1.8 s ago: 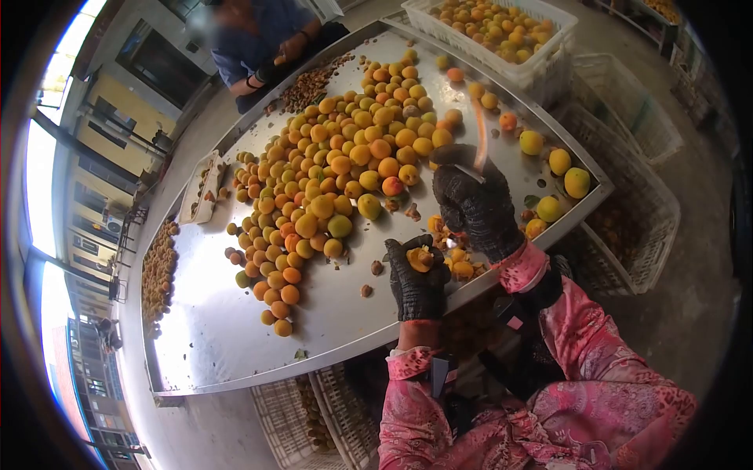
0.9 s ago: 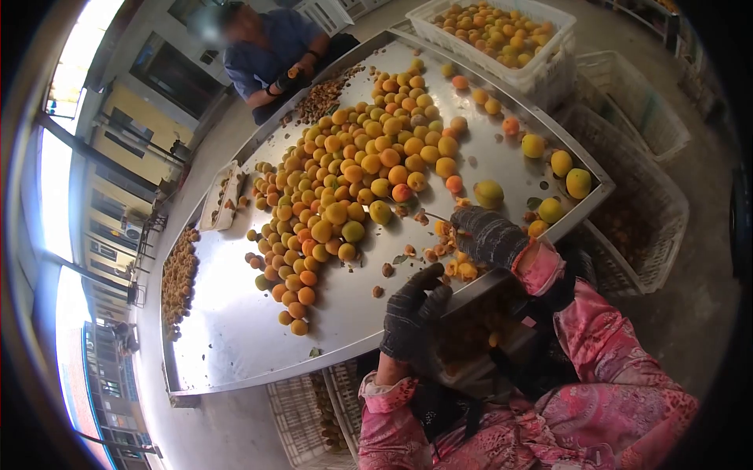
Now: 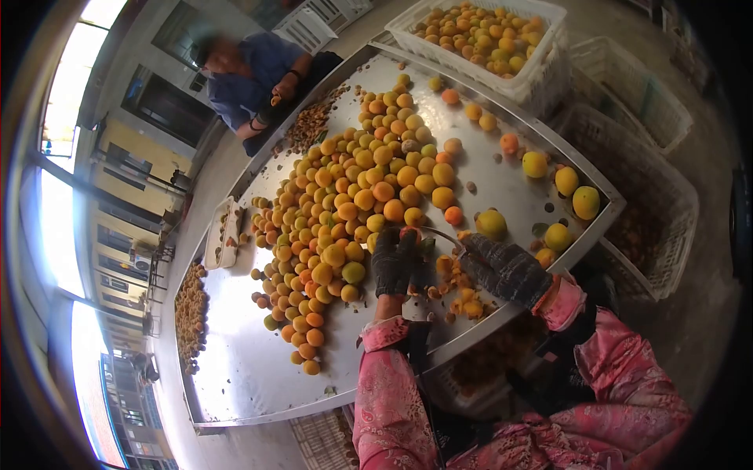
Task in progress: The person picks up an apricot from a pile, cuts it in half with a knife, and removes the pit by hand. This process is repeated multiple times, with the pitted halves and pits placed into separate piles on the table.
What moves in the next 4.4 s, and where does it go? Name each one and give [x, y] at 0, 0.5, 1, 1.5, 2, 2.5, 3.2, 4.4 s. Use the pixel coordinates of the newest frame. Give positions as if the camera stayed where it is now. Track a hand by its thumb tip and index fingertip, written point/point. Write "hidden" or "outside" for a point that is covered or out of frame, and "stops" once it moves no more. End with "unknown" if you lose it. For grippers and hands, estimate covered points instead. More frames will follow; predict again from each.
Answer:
curved knife: [454, 243] [460, 228] [440, 247] [429, 269] [430, 273] [434, 268] [422, 274] [419, 292]
red-orange apricot: [408, 234] [449, 271] [414, 268] [406, 276] [417, 283] [415, 275] [411, 272] [425, 313]
left hand: [409, 237]/[402, 235] [455, 276]/[441, 258] [410, 268]/[416, 251] [411, 282]/[421, 270] [412, 288]/[421, 269] [410, 279]/[421, 269] [400, 278]/[412, 272] [439, 314]/[419, 298]
right hand: [472, 268]/[463, 246] [471, 255]/[468, 236] [459, 278]/[448, 262] [460, 301]/[440, 286] [464, 304]/[440, 291] [456, 305]/[438, 288] [448, 306]/[435, 286] [430, 326]/[424, 293]

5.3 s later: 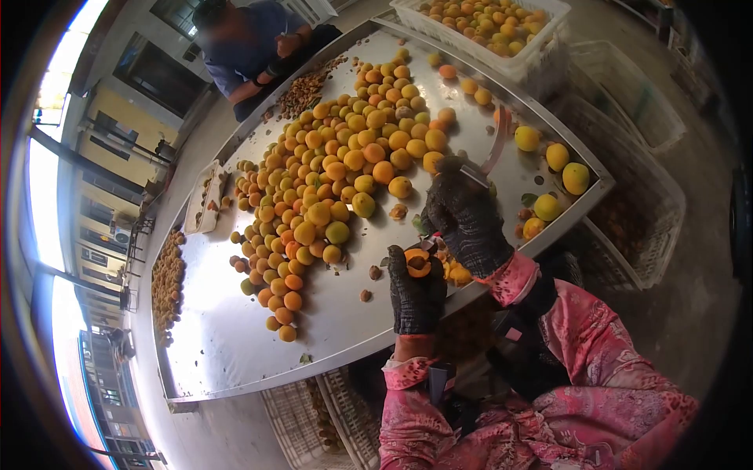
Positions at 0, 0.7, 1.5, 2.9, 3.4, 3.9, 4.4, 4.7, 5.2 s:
curved knife: [488, 162] [432, 213] [399, 216] [418, 207] [397, 234] [409, 230] stops
red-orange apricot: [416, 262] [405, 257] [392, 251] hidden hidden hidden hidden hidden hidden
yellow apricot: [400, 187] [400, 187] [400, 187] [386, 213] [394, 243] [388, 223] [393, 222] [387, 220] [396, 223]
left hand: [406, 252]/[412, 247] [442, 257]/[426, 242] [377, 251]/[387, 237] [385, 217]/[388, 200] [384, 247]/[398, 223] [364, 230]/[391, 219] [387, 226]/[385, 217] [386, 224]/[388, 214] [392, 226]/[400, 221]
right hand: [443, 188]/[439, 169] [397, 236]/[389, 223] [403, 246]/[412, 232] [443, 244]/[427, 219] [436, 271]/[413, 254] [431, 271]/[415, 250] [425, 261]/[411, 238] [424, 265]/[407, 240] [421, 257]/[420, 239]

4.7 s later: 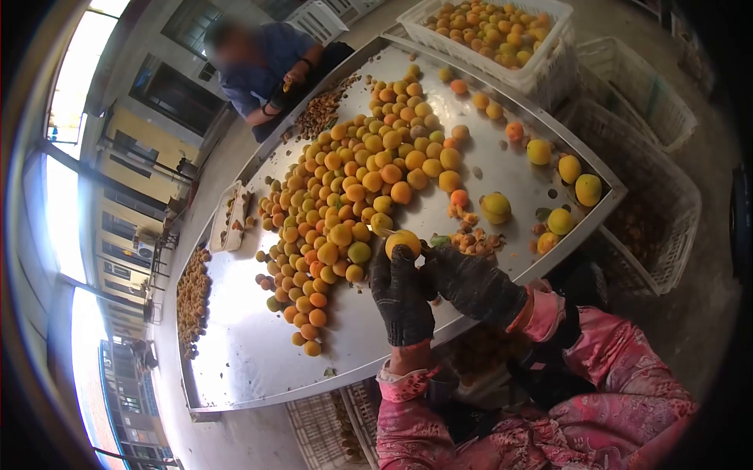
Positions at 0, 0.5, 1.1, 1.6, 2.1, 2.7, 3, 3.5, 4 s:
curved knife: [424, 248] [425, 252] [422, 256] [393, 245] [420, 267] [416, 250] [415, 261] [424, 300] [470, 200]
yellow apricot: [402, 246] [411, 247] [409, 253] [415, 255] [391, 256] [427, 277] [424, 278] [395, 279] [412, 276]
left hand: [401, 250]/[404, 238] [408, 250]/[415, 244] [404, 252]/[414, 250] [411, 248]/[421, 255] [383, 254]/[400, 254] [440, 283]/[426, 268] [401, 267]/[421, 259] [374, 273]/[402, 267] [388, 269]/[418, 260]
right hand: [439, 285]/[422, 263] [436, 278]/[435, 261] [439, 285]/[424, 268] [447, 285]/[433, 266] [440, 294]/[423, 277] [432, 300]/[423, 257] [426, 300]/[419, 258] [441, 326]/[433, 294] [439, 245]/[436, 232]

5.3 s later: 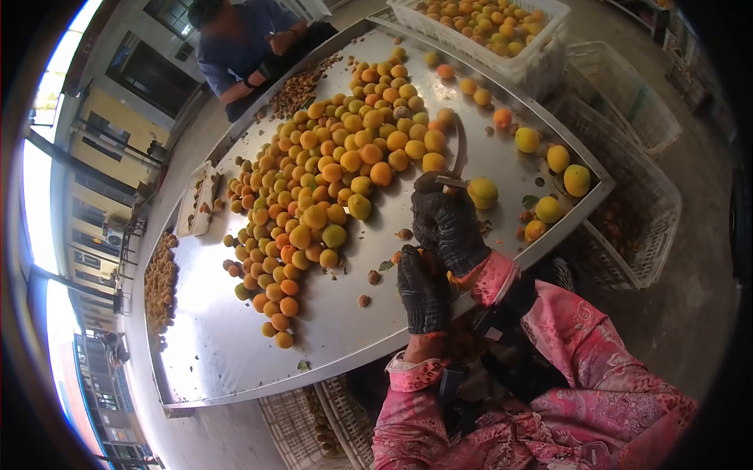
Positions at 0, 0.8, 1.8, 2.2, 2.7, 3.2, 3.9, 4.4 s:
curved knife: [458, 167] [447, 180] [447, 190] [412, 246] [410, 254] [387, 254] [399, 266] [418, 222]
yellow apricot: hidden [412, 256] hidden hidden hidden hidden [403, 263] [433, 282]
left hand: [439, 261]/[422, 253] [431, 258]/[421, 252] [438, 261]/[426, 241] [427, 254]/[428, 243] [423, 242]/[430, 237] [381, 252]/[406, 238] [380, 256]/[411, 250] [423, 274]/[428, 264]
right hand: [418, 199]/[421, 188] [406, 217]/[408, 213] [421, 202]/[417, 199] [395, 258]/[379, 235] [395, 258]/[389, 249] [404, 262]/[398, 242] [419, 273]/[411, 256] [426, 246]/[427, 230]

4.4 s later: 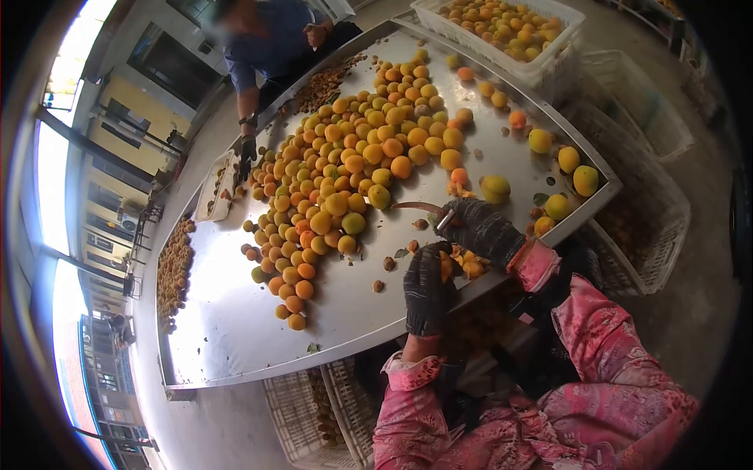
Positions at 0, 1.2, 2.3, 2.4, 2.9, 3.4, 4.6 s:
curved knife: [434, 210] [433, 221] [391, 233] [382, 231] [375, 246] [384, 246] [369, 248]
green-yellow apricot: [353, 223] [382, 219] [365, 251] [361, 251] [363, 248] [365, 249] [361, 259]
left hand: [436, 257]/[441, 250] [386, 220]/[371, 209] [340, 258]/[369, 241] [339, 256]/[369, 240] [361, 258]/[373, 242] [368, 259]/[371, 239] [365, 265]/[369, 248]
right hand: [440, 233]/[442, 218] [447, 241]/[443, 220] [405, 258]/[400, 238] [395, 259]/[393, 239] [394, 274]/[385, 249] [401, 277]/[390, 257] [403, 287]/[384, 271]

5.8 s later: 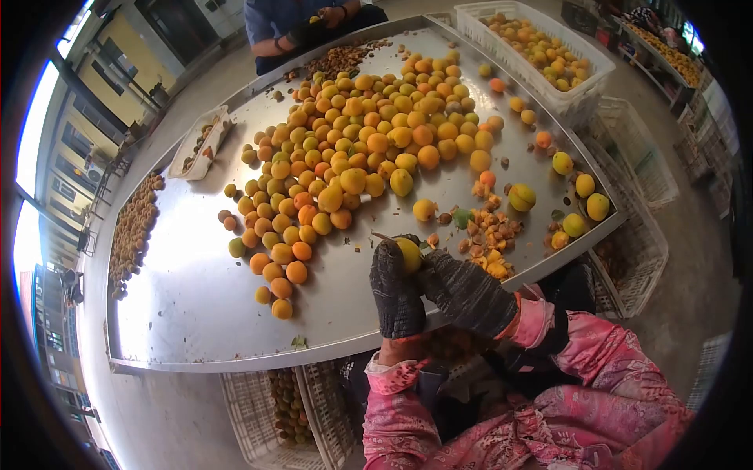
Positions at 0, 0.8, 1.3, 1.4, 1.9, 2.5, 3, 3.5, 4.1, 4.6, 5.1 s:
curved knife: [388, 240] [411, 243] [408, 243] [409, 245] [417, 245] [414, 257] [413, 251] [414, 254] [408, 254] [405, 260] [405, 263]
left hand: [382, 246]/[407, 243] [387, 247]/[413, 241] [384, 247]/[410, 245] [392, 252]/[404, 243] [397, 251]/[408, 251] [393, 270]/[403, 247] [404, 258]/[401, 246] [380, 247]/[407, 249] [379, 249]/[393, 246] [388, 250]/[396, 244] [379, 255]/[404, 247]
right hand: [430, 292]/[414, 273] [449, 285]/[425, 267] [444, 282]/[424, 265] [442, 285]/[422, 269] [444, 284]/[424, 267] [451, 292]/[422, 282] [440, 293]/[417, 277] [434, 285]/[417, 269] [434, 288]/[414, 272] [428, 289]/[409, 274] [424, 290]/[415, 271]

